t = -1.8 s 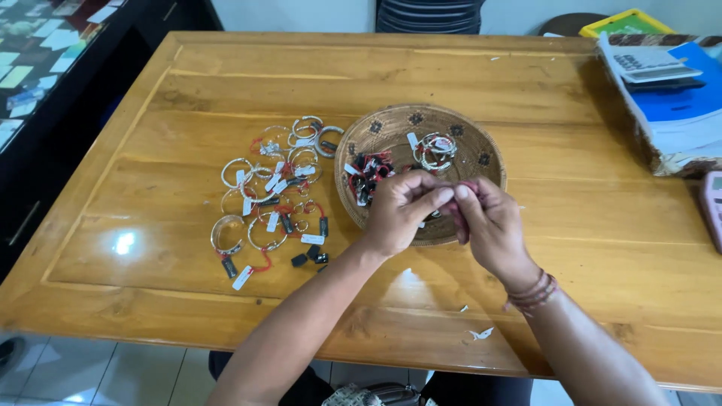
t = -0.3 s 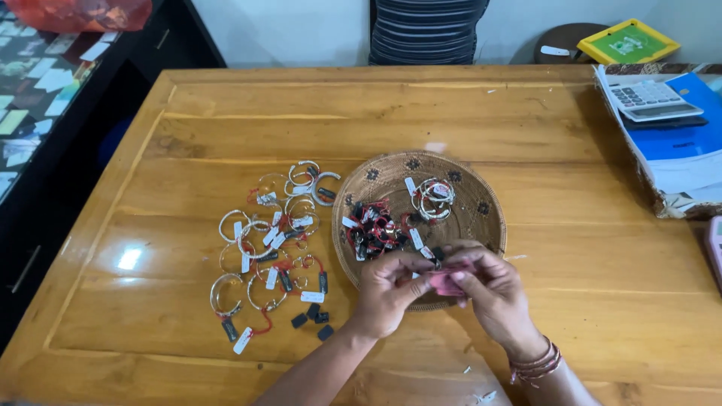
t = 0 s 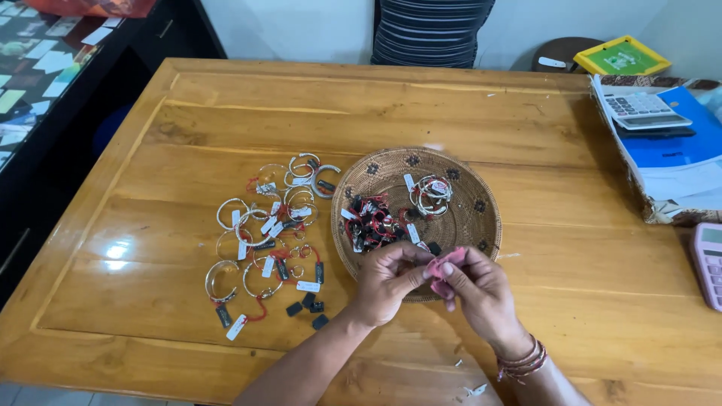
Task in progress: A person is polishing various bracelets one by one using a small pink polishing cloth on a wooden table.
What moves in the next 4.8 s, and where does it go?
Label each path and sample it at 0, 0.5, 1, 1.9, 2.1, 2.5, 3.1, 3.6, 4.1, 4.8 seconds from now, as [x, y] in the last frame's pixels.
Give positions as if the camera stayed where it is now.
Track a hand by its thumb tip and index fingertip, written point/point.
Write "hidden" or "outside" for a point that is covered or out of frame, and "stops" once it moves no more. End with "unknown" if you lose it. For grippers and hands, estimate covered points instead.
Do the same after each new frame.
pink polishing cloth: [443, 271] [450, 275] [449, 281] [458, 278] [462, 281] [462, 282] [455, 275] [459, 271] [458, 266] [447, 275]
left hand: [435, 273]/[434, 265] [437, 281]/[442, 268] [447, 298]/[446, 286] [442, 290]/[443, 283] [451, 295]/[454, 284] [440, 291]/[449, 278] [446, 295]/[453, 295] [455, 299]/[460, 299] [442, 287]/[445, 282] [446, 283]/[452, 288]
right hand: [444, 266]/[441, 268] [446, 280]/[442, 281] [454, 285]/[439, 275] [457, 296]/[445, 296] [452, 282]/[449, 295] [453, 295]/[441, 291] [452, 294]/[444, 268] [454, 274]/[437, 258] [455, 283]/[452, 259] [452, 274]/[449, 277]

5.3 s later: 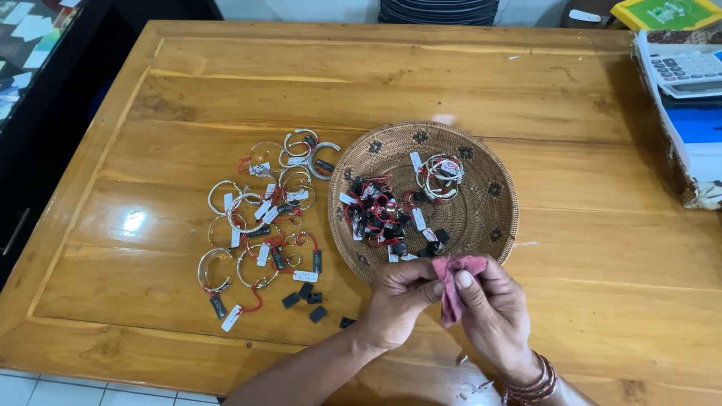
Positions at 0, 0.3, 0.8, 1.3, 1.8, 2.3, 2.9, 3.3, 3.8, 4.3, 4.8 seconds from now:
pink polishing cloth: [456, 280] [463, 283] [457, 300] [464, 289] [464, 287] [464, 292] [454, 312] [464, 294] [467, 301] [499, 283] [467, 296]
left hand: [449, 291]/[454, 293] [449, 295]/[459, 289] [452, 297]/[460, 285] [452, 294]/[461, 291] [451, 294]/[457, 287] [451, 297]/[457, 280] [439, 274]/[436, 267] [454, 289]/[462, 282] [463, 298]/[470, 301] [449, 285]/[450, 278] [453, 292]/[456, 292]
right hand: [462, 277]/[452, 273] [470, 272]/[447, 265] [461, 294]/[457, 282] [464, 277]/[458, 278] [475, 273]/[452, 271] [474, 284]/[456, 297] [459, 301]/[459, 285] [467, 270]/[465, 278] [469, 274]/[471, 283] [513, 247]/[496, 252] [465, 271]/[461, 275]

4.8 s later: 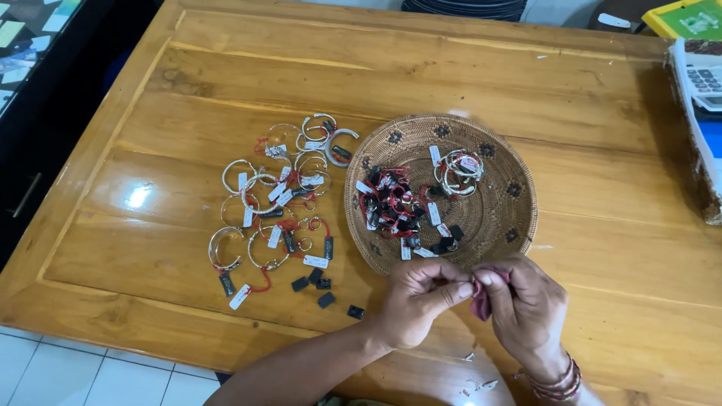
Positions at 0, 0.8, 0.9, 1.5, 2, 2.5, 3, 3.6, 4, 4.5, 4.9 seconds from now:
pink polishing cloth: [484, 295] [503, 270] [493, 262] [515, 251] [486, 253] [498, 261] [516, 254] [517, 275] [487, 289] [410, 359] [360, 343]
small silver ring: [474, 286] [325, 210] [322, 202] [324, 208] stops
small ornate silver ring: hidden hidden hidden hidden hidden hidden hidden [459, 251] [457, 284] [370, 247] [367, 252]
small black tag: hidden hidden hidden hidden hidden hidden hidden [473, 257] [465, 278] [390, 357] [350, 329]
left hand: [470, 291]/[473, 291] [321, 214]/[324, 219] [320, 208]/[321, 211] [309, 208]/[322, 215] [424, 283]/[405, 283] [394, 243]/[389, 246] [420, 214]/[422, 222] [457, 250]/[456, 245] [455, 291]/[452, 284] [369, 257]/[381, 248] [364, 259]/[363, 262]
right hand: [484, 270]/[478, 274] [515, 265]/[498, 253] [502, 258]/[500, 244] [522, 245]/[531, 235] [486, 251]/[493, 236] [499, 258]/[506, 243] [516, 252]/[522, 236] [490, 274]/[492, 245] [456, 292]/[461, 265] [385, 365]/[387, 354] [355, 327]/[350, 324]

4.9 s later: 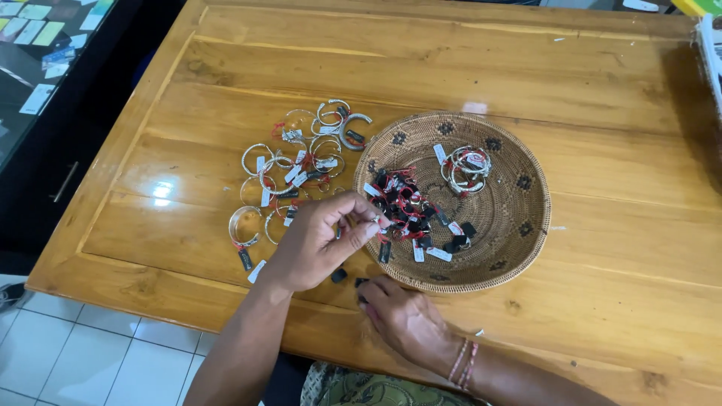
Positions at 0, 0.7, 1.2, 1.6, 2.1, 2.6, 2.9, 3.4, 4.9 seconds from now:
pink polishing cloth: [371, 315] [429, 267] [477, 229] [466, 249] [465, 261] [471, 251] [479, 248] [535, 256] [485, 258]
small ornate silver ring: [378, 220] [425, 204] [455, 212] hidden hidden hidden hidden [469, 254] hidden
small black tag: [362, 299] hidden hidden [350, 271] stops
left hand: [376, 226]/[374, 230] [424, 207]/[423, 219] [446, 219]/[451, 219] [468, 247]/[477, 242] [468, 255]/[471, 267] [467, 257]/[461, 263] [468, 256]/[470, 259] [465, 262]/[470, 263] [466, 269]/[470, 266]
right hand: [367, 300]/[363, 297] [417, 286]/[416, 271] [493, 232]/[493, 212] [480, 247]/[486, 235] [472, 259]/[463, 238] [477, 258]/[468, 237] [476, 258]/[477, 260] [538, 266]/[510, 263] [480, 258]/[468, 249]

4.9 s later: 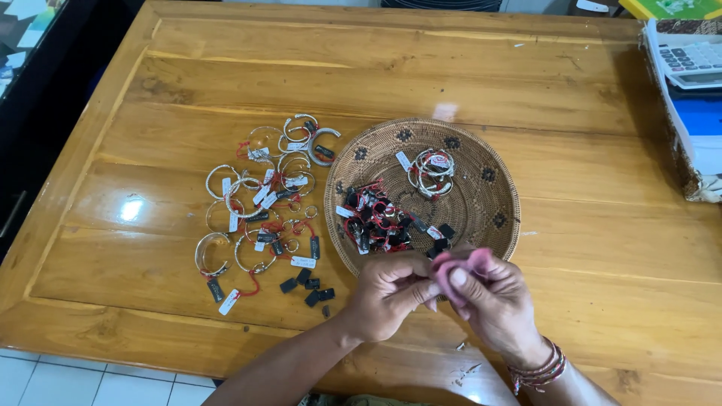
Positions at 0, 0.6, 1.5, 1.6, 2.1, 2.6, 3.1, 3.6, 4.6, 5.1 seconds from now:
pink polishing cloth: [460, 274] [461, 275] [469, 264] [474, 264] [442, 293] [438, 302] [440, 294] [450, 303] [447, 301] [431, 304]
left hand: [441, 289]/[445, 285] [442, 294]/[442, 289] [448, 292]/[446, 280] [446, 287]/[440, 276] [443, 290]/[439, 278] [435, 285]/[444, 289] [414, 285]/[433, 231] [436, 277]/[440, 261] [444, 290]/[443, 298] [430, 275]/[434, 273]
right hand: [455, 274]/[443, 264] [452, 279]/[450, 276] [463, 262]/[447, 254] [491, 258]/[469, 245] [442, 284]/[435, 259] [445, 290]/[446, 279] [417, 289]/[421, 266] [444, 272]/[442, 268] [456, 278]/[445, 284] [440, 288]/[439, 283]

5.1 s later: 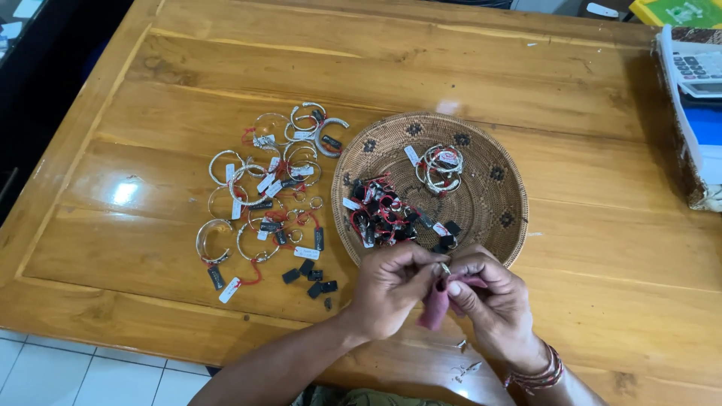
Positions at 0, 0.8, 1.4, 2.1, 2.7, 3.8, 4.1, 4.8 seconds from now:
pink polishing cloth: [440, 301] [447, 305] [446, 308] [452, 299] [451, 303] [456, 304] [456, 300] [448, 307]
left hand: [440, 272]/[444, 270] [448, 278]/[450, 272] [449, 282]/[448, 273] [446, 283]/[445, 270] [444, 281]/[449, 271] [446, 291]/[437, 295] [445, 289]/[432, 297] [442, 286]/[446, 276]
right hand: [450, 285]/[449, 280] [460, 298]/[453, 295] [457, 301]/[453, 293] [451, 293]/[451, 296] [455, 297]/[452, 296] [465, 272]/[453, 288] [460, 275]/[453, 291] [457, 288]/[457, 295]

